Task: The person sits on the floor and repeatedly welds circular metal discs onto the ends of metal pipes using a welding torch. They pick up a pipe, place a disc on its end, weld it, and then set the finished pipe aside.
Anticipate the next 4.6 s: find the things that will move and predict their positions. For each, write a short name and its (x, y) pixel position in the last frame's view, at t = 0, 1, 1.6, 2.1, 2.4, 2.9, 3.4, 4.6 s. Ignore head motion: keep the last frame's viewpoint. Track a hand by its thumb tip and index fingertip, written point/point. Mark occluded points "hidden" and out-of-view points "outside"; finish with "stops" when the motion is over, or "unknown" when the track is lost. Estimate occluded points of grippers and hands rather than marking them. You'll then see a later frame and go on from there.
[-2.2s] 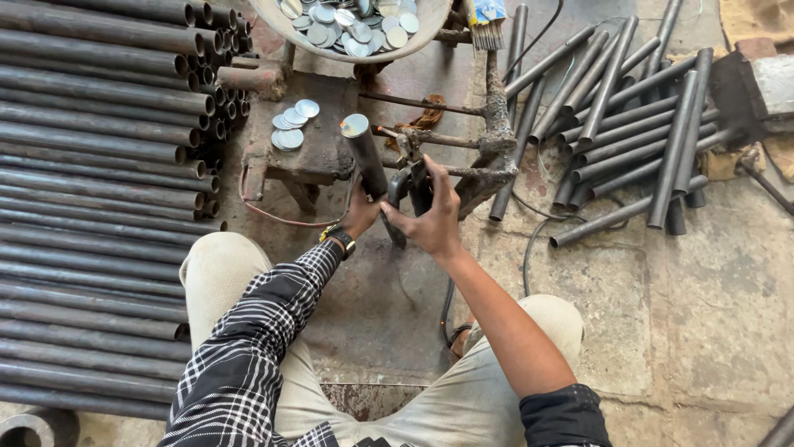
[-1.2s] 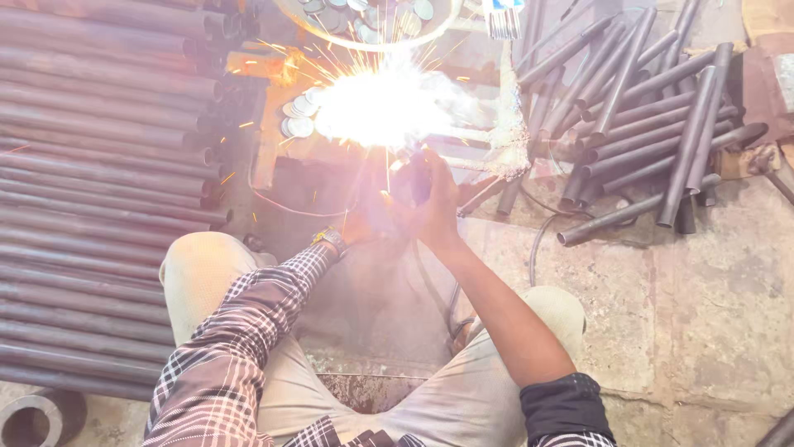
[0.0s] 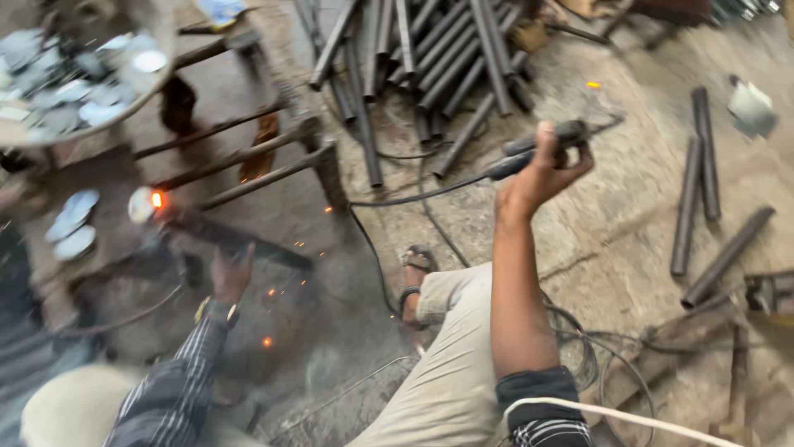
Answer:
welding electrode holder: (546, 147) (615, 179) (558, 134) (473, 123) (469, 117) (474, 123) (483, 125) (509, 151)
dark steel pipe: (230, 233) (460, 21) stops
dark steel pipe: hidden hidden hidden outside outside outside outside (194, 187)
left hand: (257, 247)/(240, 240) (373, 168)/(374, 131) outside outside (49, 219)/(20, 270) (49, 229)/(33, 287) outside (262, 206)/(193, 173)
right hand: (547, 129)/(578, 135) (637, 164)/(652, 177) (568, 106)/(617, 114) (474, 96)/(494, 86) (476, 86)/(468, 86) (482, 94)/(499, 96) (491, 100)/(518, 92) (514, 135)/(568, 140)

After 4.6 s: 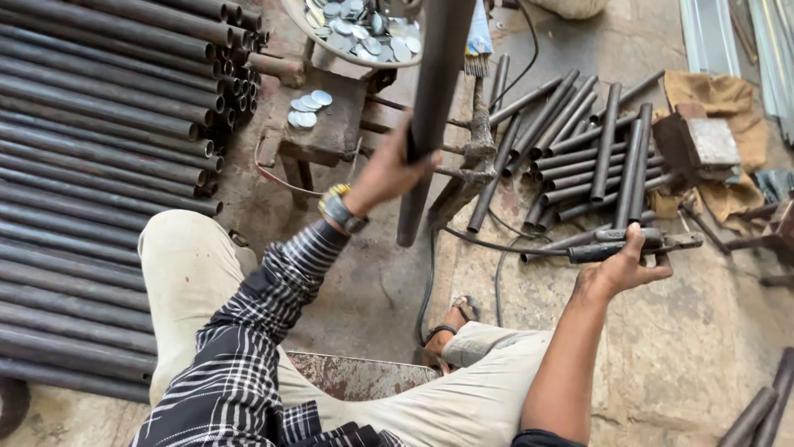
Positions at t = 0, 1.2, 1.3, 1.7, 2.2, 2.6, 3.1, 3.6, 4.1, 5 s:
welding electrode holder: (617, 245) (530, 190) (520, 176) (465, 177) (463, 165) (454, 159) (448, 163) (445, 158) (443, 154) (435, 153)
dark steel pipe: (431, 112) (380, 170) (379, 171) (388, 168) stops
round silver metal disc: hidden hidden hidden (322, 93) (334, 88) (361, 86) (401, 106) (407, 101) (409, 106) (410, 107)
left hand: (438, 158)/(417, 107) (393, 214)/(368, 184) (390, 228)/(374, 212) (334, 95)/(323, 82) (344, 99)/(327, 71) (356, 73)/(358, 74) (394, 100)/(392, 96) (402, 109)/(401, 97) (406, 114)/(402, 103) (401, 109)/(394, 103)
right hand: (635, 231)/(670, 265) (518, 176)/(560, 175) (498, 174)/(539, 168) (449, 170)/(491, 155) (443, 163)/(484, 148) (432, 161)/(474, 145) (427, 165)/(467, 143) (420, 167)/(459, 143) (415, 168)/(454, 142) (408, 169)/(448, 140)

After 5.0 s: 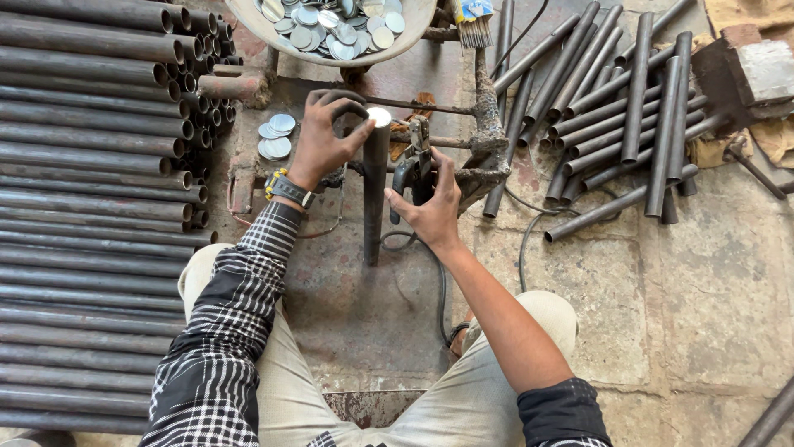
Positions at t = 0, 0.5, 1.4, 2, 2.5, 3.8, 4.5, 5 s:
welding electrode holder: (413, 168) (415, 167) (420, 166) (407, 166) (399, 166) (402, 168) (501, 171) (708, 266)
dark steel pipe: (375, 184) (375, 184) (368, 179) (376, 181) (375, 179) (378, 187) (368, 176) (357, 186)
round silver metal disc: (378, 117) (373, 114) (368, 111) (366, 114) (364, 113) hidden (348, 108) (353, 132)
left hand: (368, 122)/(360, 116) (345, 107)/(356, 105) (377, 201)/(363, 183) (382, 197)/(373, 181) (378, 220)/(350, 200) (369, 243)/(350, 228) (376, 221)/(355, 205) (384, 209)/(376, 196)
right hand: (386, 190)/(426, 150) (387, 191)/(426, 148) (393, 185)/(434, 146) (381, 191)/(420, 149) (369, 190)/(407, 147) (372, 186)/(409, 148) (475, 175)/(525, 159) (743, 254)/(765, 275)

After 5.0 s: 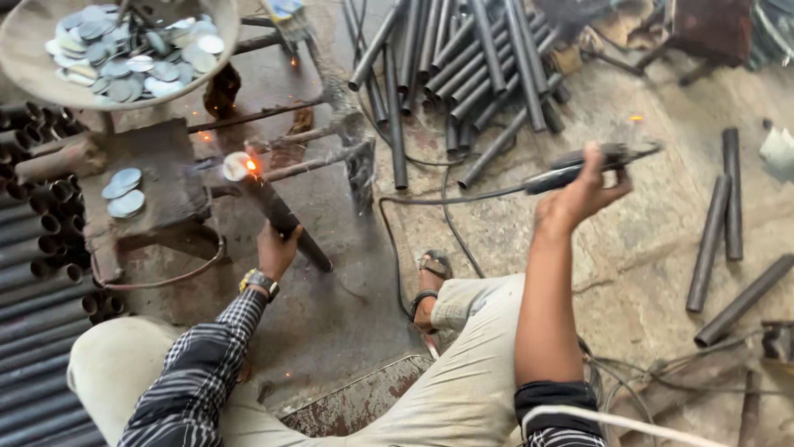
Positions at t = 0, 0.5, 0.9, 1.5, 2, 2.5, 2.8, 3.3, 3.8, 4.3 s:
welding electrode holder: (577, 168) (651, 221) (632, 204) (606, 185) (535, 149) (514, 142) (502, 137) (480, 130) (495, 136) (517, 157)
dark steel pipe: (280, 215) (385, 134) (390, 53) stops
dark steel pipe: hidden hidden hidden hidden outside outside outside outside outside (196, 203)
left hand: (300, 227)/(287, 219) (408, 138)/(391, 100) (404, 92)/(367, 48) (121, 183)/(106, 171) (14, 294)/(8, 312) (68, 266)/(67, 314) (69, 270)/(86, 298) outside/(6, 289) outside (234, 219)/(212, 193)
right hand: (595, 147)/(621, 158) (680, 208)/(693, 225) (660, 191)/(670, 205) (627, 164)/(645, 180) (538, 135)/(581, 140) unknown

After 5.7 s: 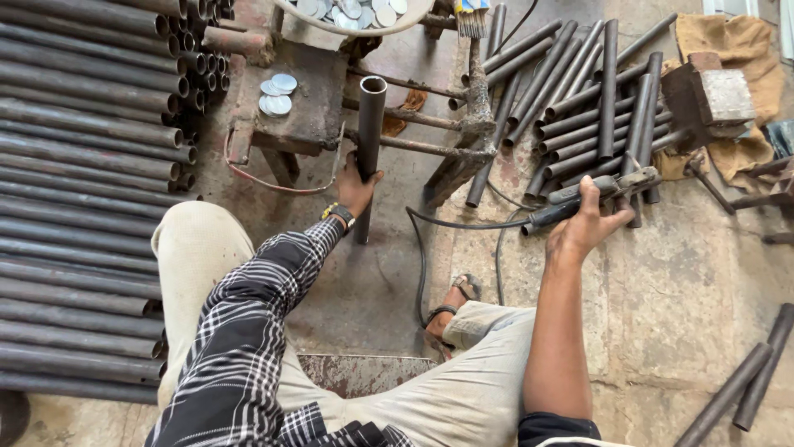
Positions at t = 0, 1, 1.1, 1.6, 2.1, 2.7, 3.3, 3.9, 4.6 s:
welding electrode holder: (583, 199) (454, 177) (451, 174) (439, 164) (429, 164) (420, 158) (418, 158) (419, 160) (436, 161)
dark steel pipe: (367, 155) (374, 172) stops
round silver metal disc: hidden (298, 101) (299, 101) (362, 101) (383, 103) (388, 104) (391, 105) (380, 103) (368, 100)
left hand: (379, 176)/(350, 155) (312, 108)/(284, 92) (310, 109)/(285, 90) (364, 109)/(356, 78) (387, 112)/(379, 86) (383, 115)/(380, 101) (371, 90)/(375, 95) (344, 64)/(348, 54) (373, 193)/(352, 181)
right hand: (585, 182)/(629, 197) (438, 167)/(478, 149) (435, 166)/(475, 147) (417, 163)/(460, 139) (406, 168)/(449, 138) (392, 174)/(435, 140) (390, 175)/(432, 140) (389, 174)/(430, 139) (410, 166)/(453, 141)

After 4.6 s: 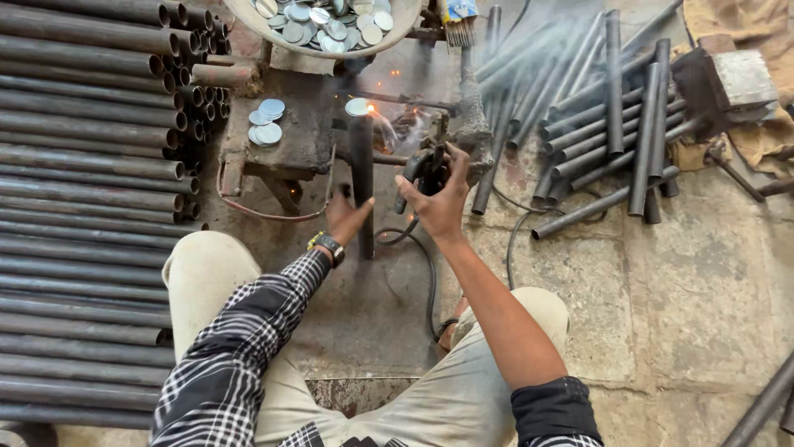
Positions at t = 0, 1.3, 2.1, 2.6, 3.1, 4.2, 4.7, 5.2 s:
welding electrode holder: (424, 168) (388, 163) (388, 170) (491, 162) (653, 245) (728, 389) (716, 308) (656, 227)
dark steel pipe: (362, 176) (362, 176) (362, 176) (363, 172) (343, 173) (544, 134) (548, 97) (548, 97)
round silver metal disc: (359, 107) (359, 107) (347, 109) (342, 110) (305, 109) hidden hidden hidden
left hand: (374, 201)/(353, 191) (291, 157)/(284, 164) (233, 119)/(234, 137) (381, 233)/(368, 224) (357, 175)/(343, 167) (571, 79)/(563, 33) (343, 95)/(331, 53) (141, 197)/(133, 207)
right hand: (399, 176)/(440, 145) (362, 188)/(398, 140) (362, 189)/(398, 146) (488, 156)/(508, 143) (712, 248)/(681, 233) (788, 415)/(761, 417) (778, 311)/(744, 297) (708, 219)/(679, 207)

